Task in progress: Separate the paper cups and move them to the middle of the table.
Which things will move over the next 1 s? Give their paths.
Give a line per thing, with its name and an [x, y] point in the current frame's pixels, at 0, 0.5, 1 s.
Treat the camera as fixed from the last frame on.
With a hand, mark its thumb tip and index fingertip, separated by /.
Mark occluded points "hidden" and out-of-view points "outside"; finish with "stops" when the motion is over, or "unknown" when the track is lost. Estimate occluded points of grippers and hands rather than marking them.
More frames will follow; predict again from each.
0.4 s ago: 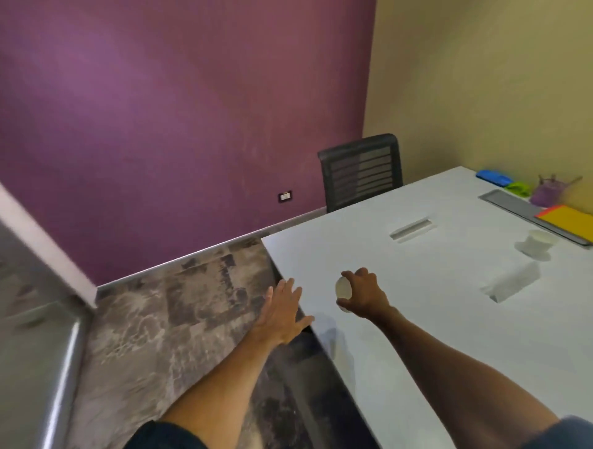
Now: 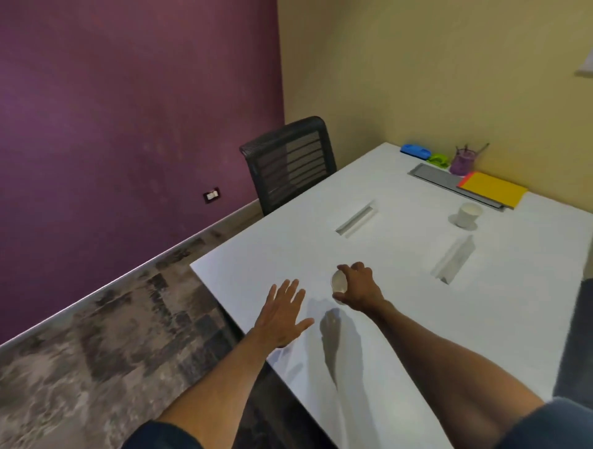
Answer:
white paper cup: [340, 284] [342, 257] [341, 248]
left hand: [314, 316]/[304, 284] [307, 296]/[306, 274] [302, 295]/[305, 275]
right hand: [332, 295]/[340, 267] [333, 262]/[347, 245] [331, 251]/[348, 237]

